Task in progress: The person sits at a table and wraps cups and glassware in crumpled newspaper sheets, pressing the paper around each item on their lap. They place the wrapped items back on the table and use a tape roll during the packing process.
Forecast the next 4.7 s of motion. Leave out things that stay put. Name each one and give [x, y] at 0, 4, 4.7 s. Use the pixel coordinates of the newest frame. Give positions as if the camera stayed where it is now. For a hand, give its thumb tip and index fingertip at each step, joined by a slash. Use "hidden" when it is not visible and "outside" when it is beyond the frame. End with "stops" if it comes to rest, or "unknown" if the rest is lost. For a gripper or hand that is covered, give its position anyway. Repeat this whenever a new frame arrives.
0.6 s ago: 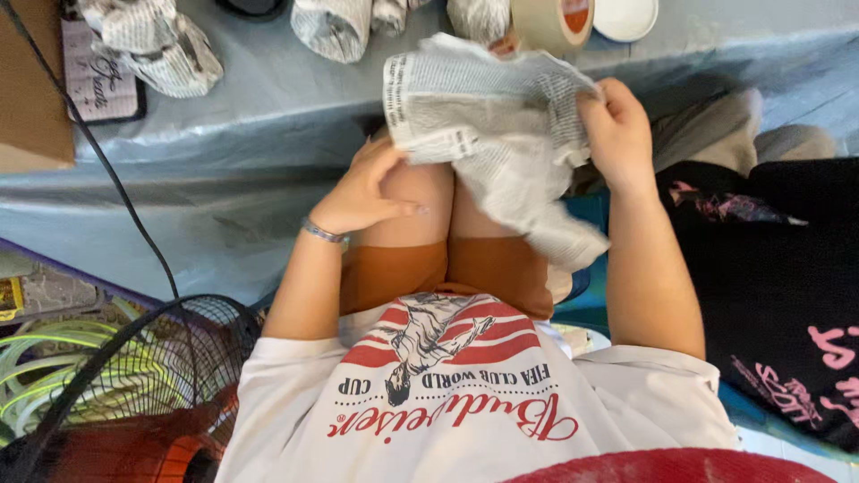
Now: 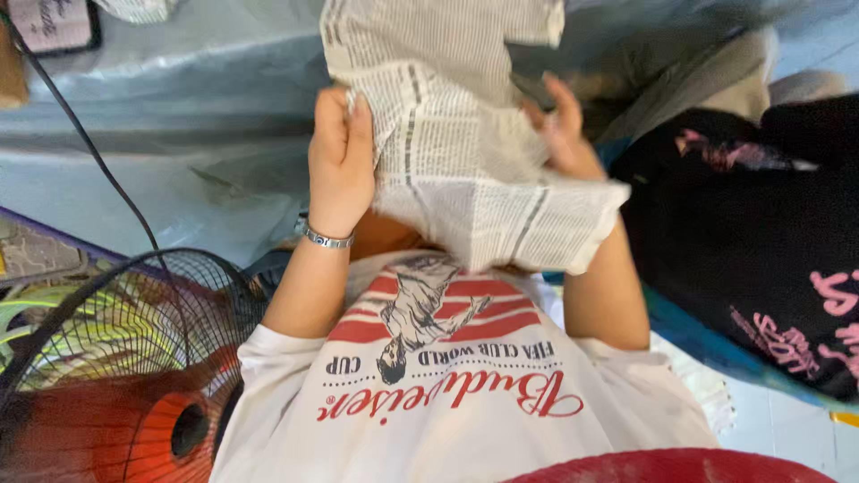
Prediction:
newspaper sheet: [456, 148] [435, 115] [473, 169]
right hand: [556, 111]/[547, 74] [432, 225]/[411, 182] [525, 235]/[508, 213]

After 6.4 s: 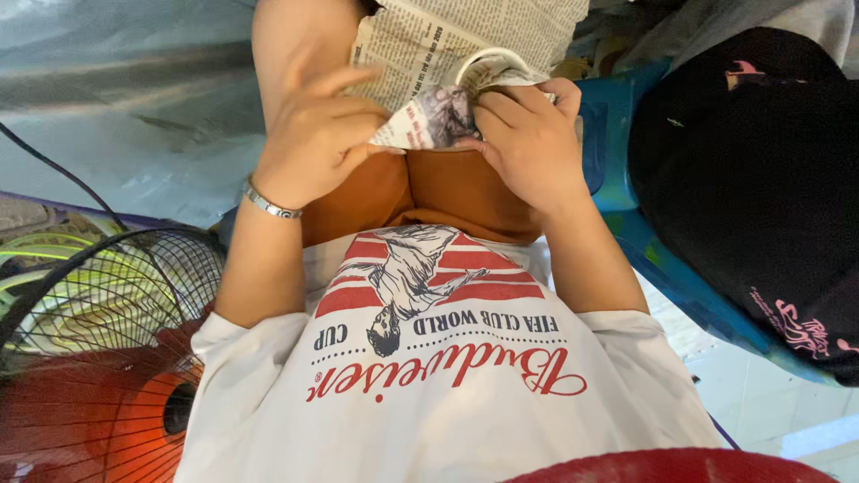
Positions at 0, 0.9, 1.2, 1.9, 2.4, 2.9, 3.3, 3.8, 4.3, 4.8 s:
newspaper sheet: [456, 74] [479, 45] [473, 54] [473, 55] [480, 57] [490, 54] [459, 87] [454, 79] [444, 72] [441, 64]
small white cup: [494, 81] [479, 90] [477, 97] [474, 94] [477, 91] [480, 88] hidden hidden hidden hidden
left hand: [390, 147]/[384, 131] [471, 99]/[482, 47] [467, 144]/[492, 76] [468, 140]/[465, 37] [482, 141]/[475, 22] [480, 136]/[497, 69] [478, 86]/[449, 21] [450, 117]/[453, 103] [455, 124]/[459, 91] [428, 122]/[407, 75]
right hand: [470, 143]/[481, 118] [463, 140]/[458, 119] [515, 153]/[530, 137] [522, 89]/[504, 62] [507, 85]/[499, 58] [539, 63]/[570, 1] [506, 102]/[492, 95] [481, 89]/[525, 55] [460, 139]/[483, 107] [467, 122]/[488, 102]

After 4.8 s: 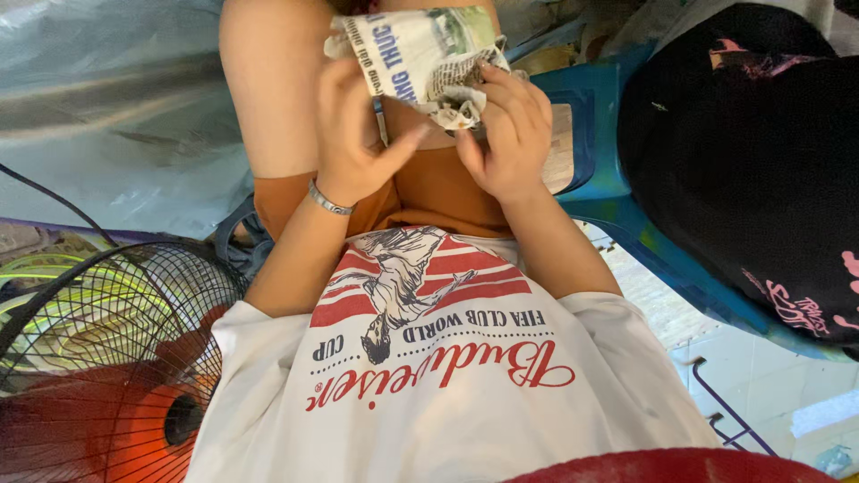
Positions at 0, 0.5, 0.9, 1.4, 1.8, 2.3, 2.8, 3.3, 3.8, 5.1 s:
newspaper sheet: [423, 64] [438, 69] [451, 81] [452, 82] [452, 83] [448, 78] [447, 73] [416, 78] [429, 60] [479, 168]
left hand: [414, 123]/[389, 77] [435, 84]/[423, 36] [457, 100]/[443, 51] [442, 81]/[426, 45] [447, 89]/[461, 57] [440, 134]/[463, 93] [442, 96]/[446, 79] [412, 84]/[412, 85] [375, 64]/[378, 27] [436, 141]/[472, 116]
right hand: [452, 121]/[472, 100] [460, 145]/[475, 119] [494, 58]/[502, 51] [503, 82]/[511, 81] [466, 150]/[503, 95] [500, 131]/[519, 77] [496, 98]/[501, 97] [436, 131]/[425, 94] [454, 96]/[460, 71] [547, 153]/[514, 154]

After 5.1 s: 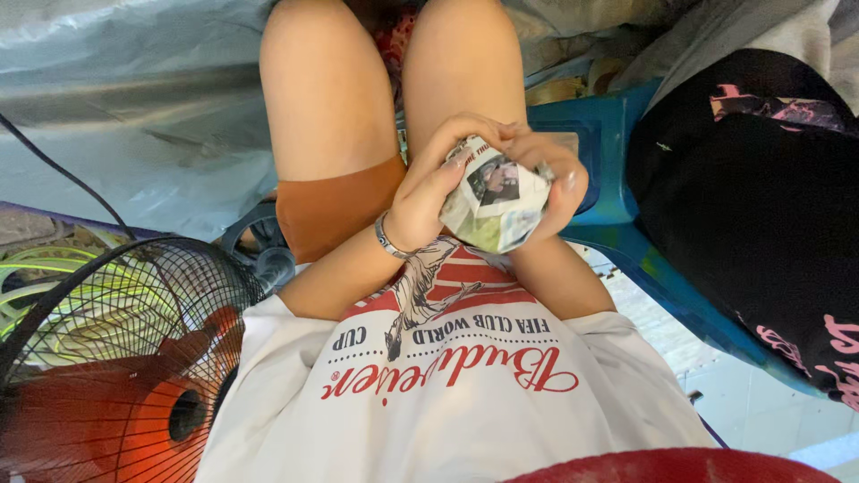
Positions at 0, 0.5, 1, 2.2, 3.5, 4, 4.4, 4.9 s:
newspaper sheet: [494, 195] [473, 196] [476, 196] [457, 175] [507, 139] [470, 170] [479, 217] [479, 235]
left hand: [458, 168]/[491, 148] [432, 148]/[442, 154] [451, 141]/[441, 170] [415, 135]/[425, 138] [421, 144]/[464, 88] [424, 178]/[422, 151] [467, 211]/[468, 185] [483, 206]/[456, 209]
right hand: [556, 185]/[526, 184] [526, 148]/[501, 156] [503, 146]/[493, 173] [514, 127]/[495, 122] [558, 150]/[519, 91] [529, 178]/[563, 120] [496, 196]/[503, 194] [501, 218]/[507, 221]

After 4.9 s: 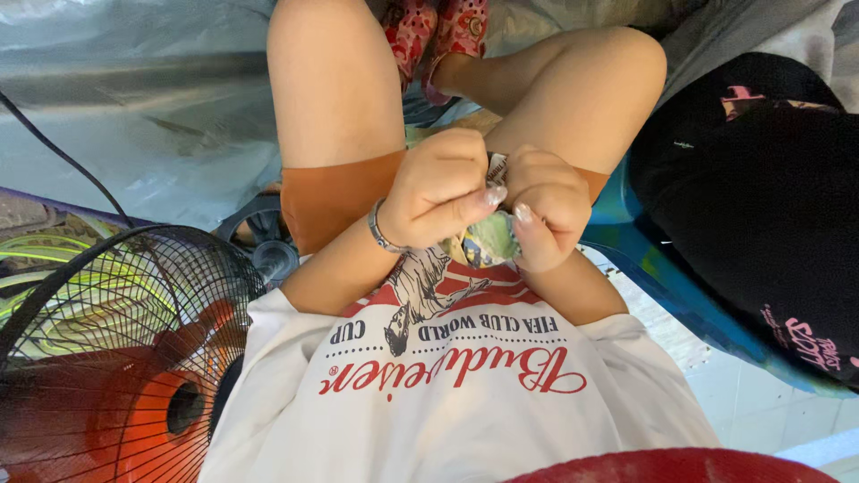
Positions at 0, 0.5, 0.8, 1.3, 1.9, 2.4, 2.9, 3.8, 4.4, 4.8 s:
newspaper sheet: [489, 228] [476, 181] [453, 175] [468, 154] [420, 86] [414, 94] outside outside outside outside
roll of packing tape: hidden hidden hidden hidden outside outside outside outside outside [537, 59]
left hand: [494, 197]/[465, 200] [441, 119]/[455, 140] [425, 123]/[437, 110] [428, 88]/[448, 91] [380, 35]/[416, 34] [395, 37]/[428, 45] [364, 30]/[385, 27] [379, 10]/outside [401, 20]/outside [437, 106]/[446, 45]
right hand: [513, 210]/[518, 214] [559, 137]/[520, 120] [485, 158]/[478, 130] [518, 144]/[503, 112] [428, 132]/[426, 38] [422, 126]/[426, 41] outside outside outside [599, 99]/[569, 75]

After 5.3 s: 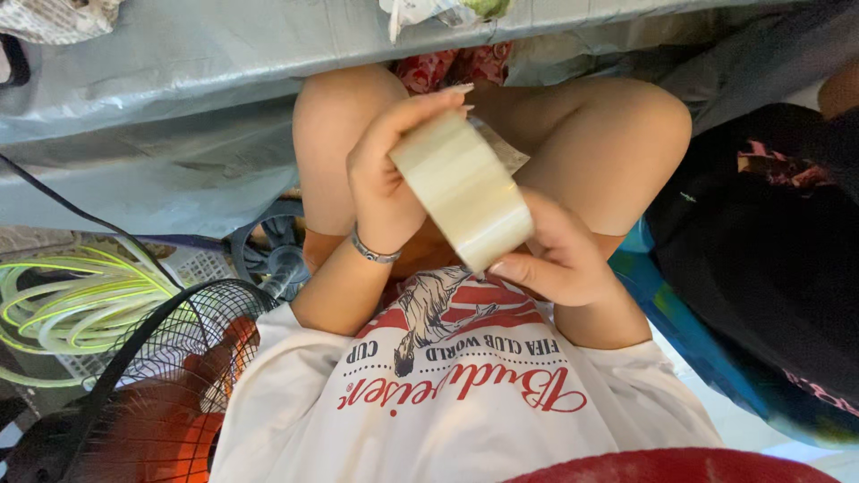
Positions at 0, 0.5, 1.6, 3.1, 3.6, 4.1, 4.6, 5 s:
roll of packing tape: [460, 190] [480, 217] [481, 214] [473, 200] stops
left hand: [455, 147]/[452, 107] [479, 182]/[481, 142] [491, 210]/[516, 192] [478, 198]/[507, 171] [485, 190]/[510, 170] [487, 185]/[512, 169] [489, 189]/[507, 173] [486, 190]/[503, 177]
right hand: [502, 266]/[481, 228] [503, 285]/[483, 251] [518, 246]/[490, 204] [490, 245]/[482, 180] [504, 246]/[495, 168] [500, 244]/[489, 163] [533, 226]/[490, 187] [529, 235]/[486, 175]

